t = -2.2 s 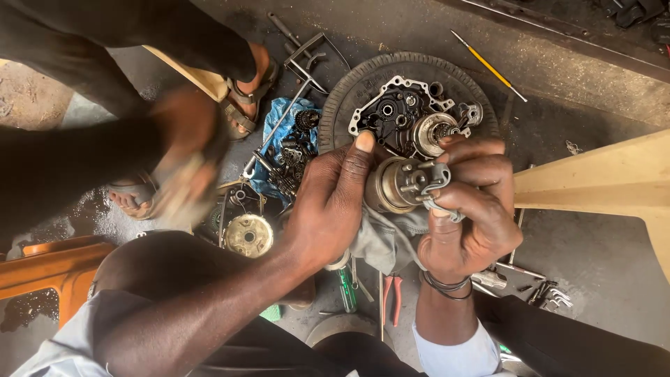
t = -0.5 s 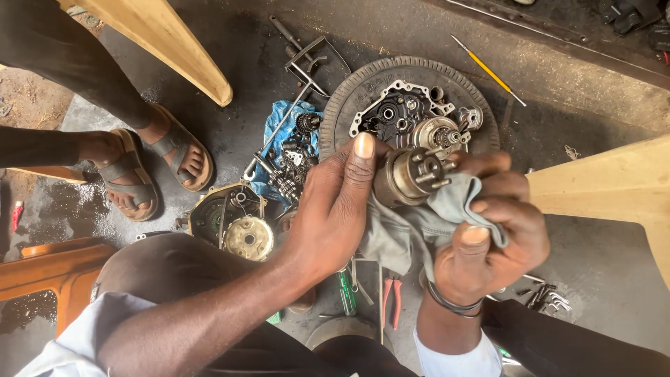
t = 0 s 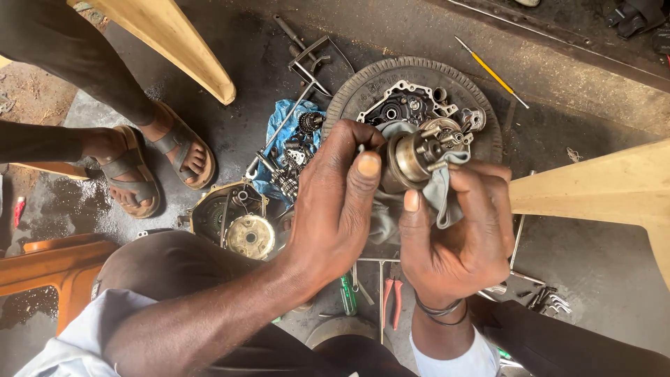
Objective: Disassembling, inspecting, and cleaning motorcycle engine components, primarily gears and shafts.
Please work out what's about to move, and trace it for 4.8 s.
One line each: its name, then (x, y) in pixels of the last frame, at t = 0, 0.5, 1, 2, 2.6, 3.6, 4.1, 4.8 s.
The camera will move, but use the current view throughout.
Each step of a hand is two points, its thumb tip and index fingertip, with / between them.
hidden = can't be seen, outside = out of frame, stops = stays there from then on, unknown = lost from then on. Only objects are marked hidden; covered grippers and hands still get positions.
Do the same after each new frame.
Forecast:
grooved metal gear shift drum: (416, 157) (443, 231) (422, 221) (390, 204) (382, 156) (400, 166) (387, 160) (381, 158)
grey cleaning rag: (424, 194) (475, 245) (455, 283) (392, 253) (379, 225) (394, 232) (378, 235) (374, 232)
left hand: (372, 154)/(377, 150) (402, 203)/(416, 198) (471, 280)/(440, 284) (346, 173)/(392, 196) (335, 160)/(380, 168) (360, 168)/(381, 169) (348, 162)/(374, 176) (343, 159)/(369, 182)
right hand: (411, 185)/(445, 162) (526, 270)/(528, 243) (536, 329)/(509, 318) (445, 207)/(440, 204) (399, 211)/(404, 175) (423, 197)/(459, 190) (388, 217)/(389, 198) (390, 192)/(394, 179)

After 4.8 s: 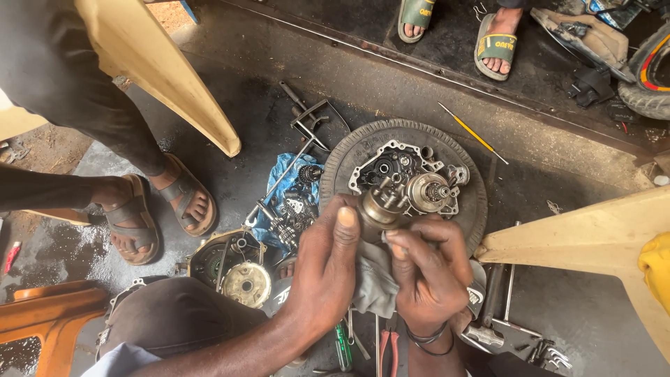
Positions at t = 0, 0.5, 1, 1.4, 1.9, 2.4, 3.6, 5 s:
grooved metal gear shift drum: (380, 210) (370, 209) (333, 184) (366, 208) (321, 188) (373, 228) (348, 201) (363, 179)
grey cleaning rag: (374, 278) (375, 268) (342, 253) (360, 273) (325, 250) (355, 277) (352, 269) (364, 239)
left hand: (347, 212)/(369, 230) (330, 204)/(367, 206) (291, 186)/(340, 188) (331, 198)/(365, 209) (269, 167)/(304, 172) (324, 190)/(350, 212) (306, 182)/(339, 199) (321, 183)/(344, 177)
right hand: (388, 241)/(392, 230) (421, 221)/(417, 211) (361, 249)/(356, 227) (380, 244)/(379, 193) (353, 240)/(348, 208) (382, 234)/(366, 212) (370, 232)/(378, 219) (412, 220)/(413, 212)

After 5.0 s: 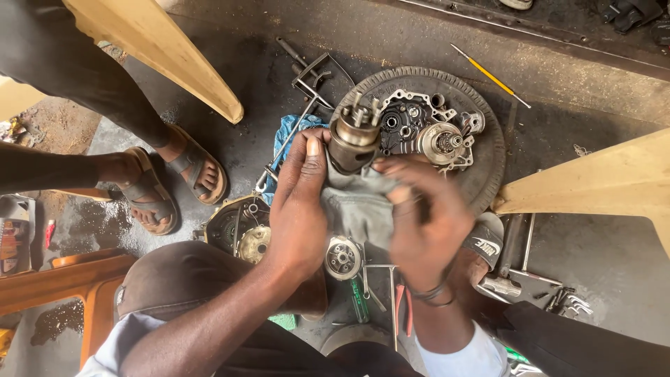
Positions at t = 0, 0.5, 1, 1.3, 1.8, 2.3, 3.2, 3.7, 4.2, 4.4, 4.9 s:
grooved metal gear shift drum: (354, 138) (384, 144) (356, 126) (388, 147) (408, 154) (419, 156) (389, 194) (405, 227) (433, 226) (432, 248) (456, 188)
grey cleaning rag: (358, 204) (384, 202) (352, 191) (378, 207) (380, 215) (388, 241) (369, 264) (392, 286) (405, 288) (393, 299) (424, 261)
left hand: (309, 147)/(336, 139) (364, 172)/(360, 136) (357, 166)/(342, 133) (381, 187)/(367, 154) (393, 190)/(362, 164) (375, 176)/(364, 167) (351, 170)/(352, 163) (382, 179)/(404, 187) (396, 189)/(398, 172) (394, 202)/(400, 181) (403, 174)/(412, 183)
right hand: (408, 181)/(410, 171) (459, 158)/(447, 151) (360, 194)/(364, 186) (394, 180)/(414, 171) (402, 177)/(400, 159) (436, 188)/(428, 177) (383, 228)/(392, 173) (411, 239)/(440, 233) (420, 241)/(424, 193) (426, 285)/(424, 223) (457, 220)/(476, 192)

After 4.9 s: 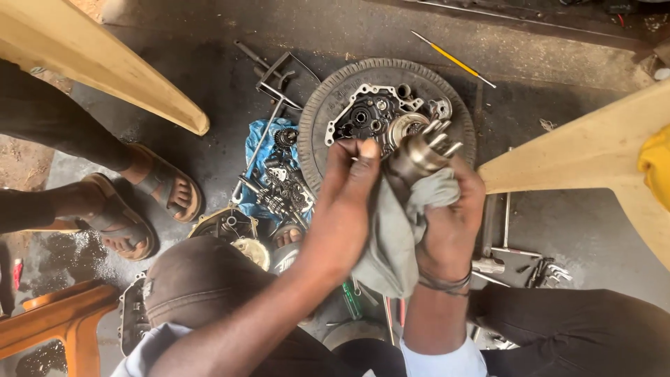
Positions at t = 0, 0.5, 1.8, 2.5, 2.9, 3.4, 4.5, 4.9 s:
grooved metal gear shift drum: (419, 157) (388, 198) (388, 178) (324, 158) (371, 162) (363, 175) (362, 169) (371, 180)
grey cleaning rag: (398, 230) (380, 262) (381, 243) (347, 230) (365, 226) (367, 246) (359, 236) (359, 246)
left hand: (367, 149)/(379, 159) (356, 161)/(376, 162) (342, 155)/(356, 162) (278, 144)/(309, 148) (318, 144)/(329, 162) (319, 153)/(321, 140) (313, 139)/(338, 161) (314, 148)/(316, 140)
right hand: (423, 187)/(439, 159) (405, 193)/(408, 175) (427, 169)/(417, 150) (350, 220)/(355, 203) (359, 188)/(379, 164) (387, 201)/(383, 174) (403, 186)/(371, 158) (407, 169)/(358, 148)

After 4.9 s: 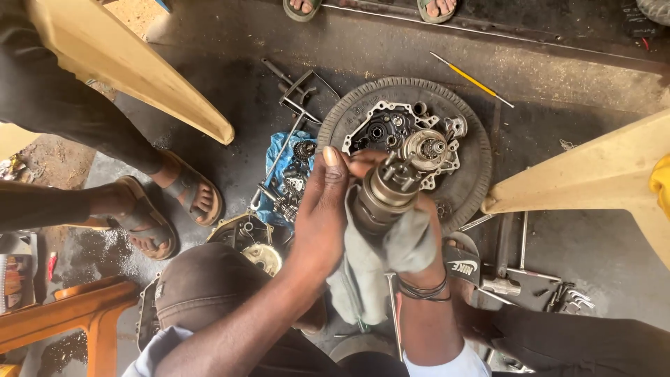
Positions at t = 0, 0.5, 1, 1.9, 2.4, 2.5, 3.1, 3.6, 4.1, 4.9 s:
grooved metal gear shift drum: (385, 194) (438, 160) (374, 185) (358, 166) (380, 164) (397, 162) (406, 188) (398, 196) (351, 154) (369, 168)
grey cleaning rag: (372, 260) (409, 219) (387, 225) (376, 210) (377, 213) (386, 212) (409, 254) (416, 258) (379, 216) (393, 224)
left hand: (331, 160)/(332, 152) (374, 178)/(386, 172) (335, 173)/(355, 188) (317, 165)/(341, 173) (338, 158)/(351, 160) (353, 159)/(356, 158) (430, 233)/(409, 148) (426, 237)/(418, 175) (384, 186)/(369, 148) (398, 202)/(383, 163)
right hand: (421, 184)/(373, 163) (421, 197)/(419, 175) (387, 216)/(397, 174) (415, 177)/(418, 155) (363, 200)/(384, 154) (380, 204)/(394, 155) (417, 237)/(426, 175) (412, 201)/(391, 151) (370, 202)/(381, 160) (402, 190)/(390, 180)

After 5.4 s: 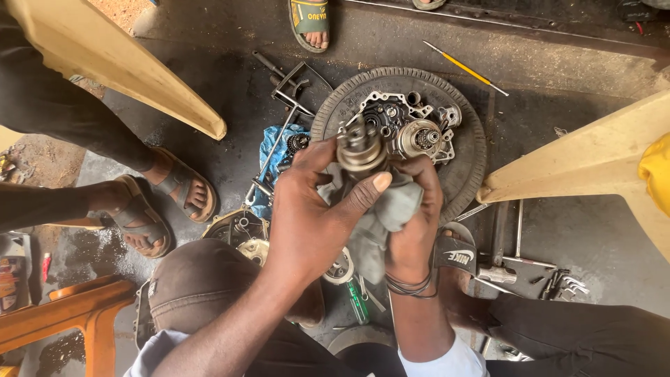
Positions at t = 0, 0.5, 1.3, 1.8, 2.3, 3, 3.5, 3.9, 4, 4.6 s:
grooved metal gear shift drum: (361, 154) (362, 162) (376, 185) (372, 171) (332, 139) (336, 144) (335, 146) (361, 170) (366, 170) (341, 154)
grey cleaning rag: (382, 215) (386, 221) (384, 251) (373, 272) (372, 209) (431, 156) (370, 204) (380, 233) (387, 240) (393, 213)
left hand: (387, 184)/(369, 158) (391, 193)/(373, 160) (399, 223)/(389, 163) (393, 196)/(383, 158) (341, 150)/(331, 128) (350, 158)/(337, 131) (341, 160)/(331, 135) (359, 195)/(357, 151) (366, 197)/(360, 157) (323, 159)/(337, 139)
right hand: (399, 181)/(396, 178) (406, 181)/(410, 184) (376, 187)/(370, 165) (408, 180)/(400, 165) (377, 186)/(394, 165) (440, 143)/(461, 135) (369, 183)/(382, 157) (413, 189)/(422, 194) (382, 191)/(400, 164) (407, 191)/(423, 180)

